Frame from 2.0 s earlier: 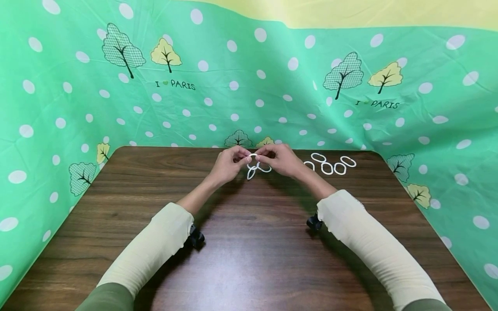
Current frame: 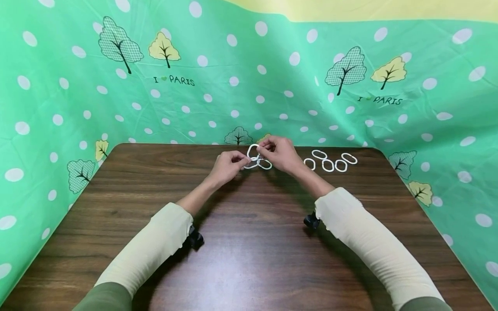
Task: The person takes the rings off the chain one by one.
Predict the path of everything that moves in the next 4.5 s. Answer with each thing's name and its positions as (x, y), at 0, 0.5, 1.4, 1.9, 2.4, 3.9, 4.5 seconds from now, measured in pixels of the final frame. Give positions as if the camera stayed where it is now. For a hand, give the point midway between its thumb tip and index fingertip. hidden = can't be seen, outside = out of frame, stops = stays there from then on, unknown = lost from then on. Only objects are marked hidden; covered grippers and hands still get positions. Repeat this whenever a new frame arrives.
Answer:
white plastic oval ring: (254, 153) (253, 153) (257, 153) (264, 157) stops
white plastic oval ring: (250, 163) (252, 165) (256, 162) (254, 167) (256, 168) stops
right hand: (265, 148) (264, 149) (268, 147) (276, 154) (281, 156) (272, 153) (274, 153)

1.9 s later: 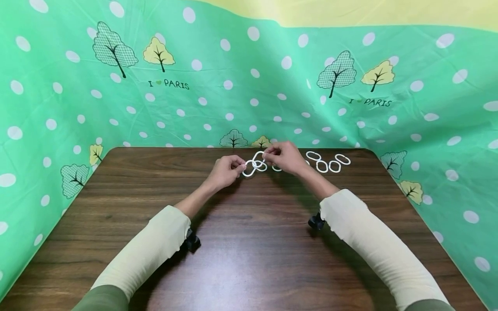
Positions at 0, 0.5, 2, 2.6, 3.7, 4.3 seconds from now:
white plastic oval ring: (259, 159) (261, 160) (256, 161) (258, 161) (275, 176) (280, 180)
white plastic oval ring: (249, 168) (251, 169) (254, 170) (254, 170) (241, 172) (239, 176)
left hand: (253, 167) (257, 167) (259, 168) (259, 167) (244, 171) (238, 176)
right hand: (271, 156) (275, 157) (266, 154) (268, 154) (285, 170) (291, 175)

